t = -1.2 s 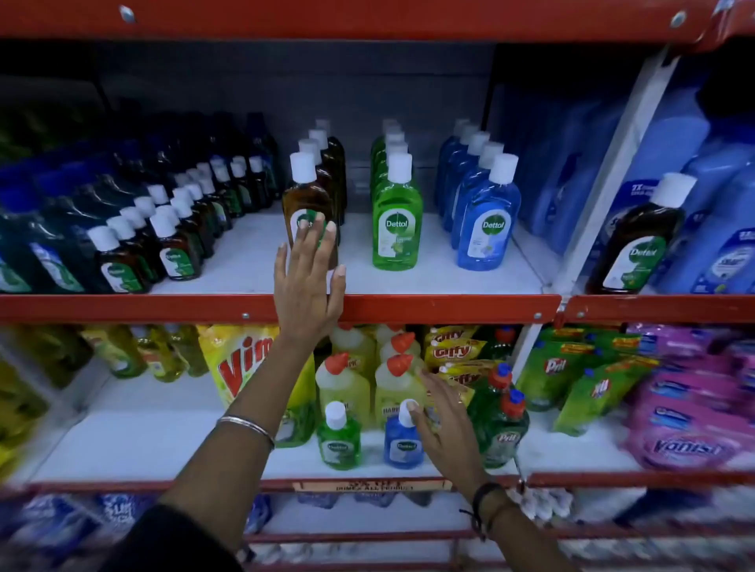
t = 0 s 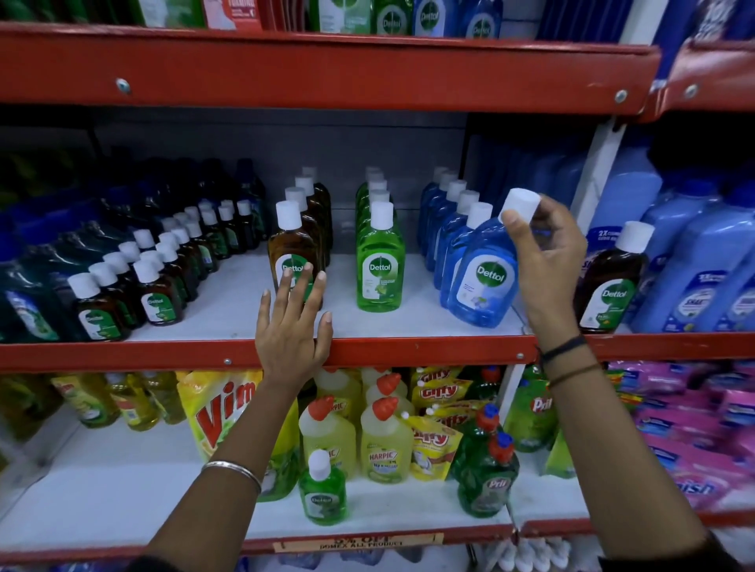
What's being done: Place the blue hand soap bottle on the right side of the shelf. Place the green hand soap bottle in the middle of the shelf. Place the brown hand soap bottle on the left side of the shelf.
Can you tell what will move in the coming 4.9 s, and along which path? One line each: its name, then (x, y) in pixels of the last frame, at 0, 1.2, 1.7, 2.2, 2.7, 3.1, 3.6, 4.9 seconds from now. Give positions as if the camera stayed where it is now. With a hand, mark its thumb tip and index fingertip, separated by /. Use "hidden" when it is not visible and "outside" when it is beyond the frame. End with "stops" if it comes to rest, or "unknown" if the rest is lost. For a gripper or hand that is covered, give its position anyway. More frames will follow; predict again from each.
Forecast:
green Dettol bottle: (322, 493) (322, 493) (334, 468) (398, 300) (381, 282) stops
brown Dettol bottle: (611, 287) (611, 287) (611, 287) (611, 287) (611, 287) (611, 287) (610, 285) (372, 279)
left hand: (324, 308)/(315, 270) (296, 316)/(288, 279) (297, 317)/(291, 279) (297, 317)/(292, 279) (296, 317)/(291, 279) (297, 317)/(291, 279) (294, 316)/(287, 282) (230, 316)/(222, 280)
right hand: (508, 212)/(518, 200) (329, 459)/(336, 431) (334, 448)/(336, 424) (413, 234)/(418, 218) (379, 233)/(387, 217) (391, 247)/(402, 225) (617, 243)/(655, 223) (369, 206)/(402, 189)

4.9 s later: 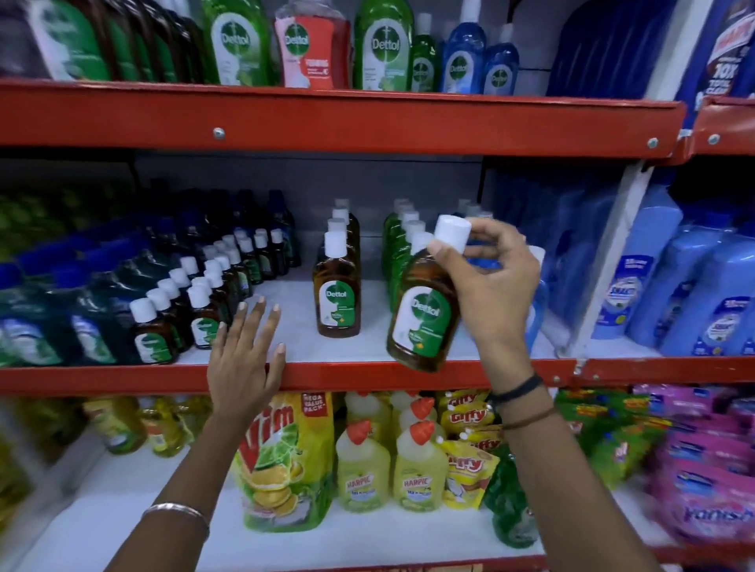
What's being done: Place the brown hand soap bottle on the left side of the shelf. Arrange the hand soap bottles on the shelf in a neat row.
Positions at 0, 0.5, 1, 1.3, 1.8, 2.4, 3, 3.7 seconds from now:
blue Dettol bottle: (537, 303) (537, 303) (537, 303) (537, 303) (537, 303) (537, 303) (537, 303) (521, 309)
brown Dettol bottle: (427, 304) (335, 306) stops
left hand: (280, 339)/(271, 306) (279, 338)/(274, 303) (302, 317)/(305, 287) (291, 314)/(314, 282) (289, 319)/(305, 283) (407, 296)/(398, 278) (410, 309)/(402, 285) (514, 288)/(495, 276)
right hand: (434, 238)/(464, 223) (320, 259)/(343, 243) (356, 303)/(372, 288) (359, 309)/(354, 314) (361, 303)/(362, 332) (462, 305)/(451, 292) (484, 295)/(452, 288) (585, 305)/(549, 290)

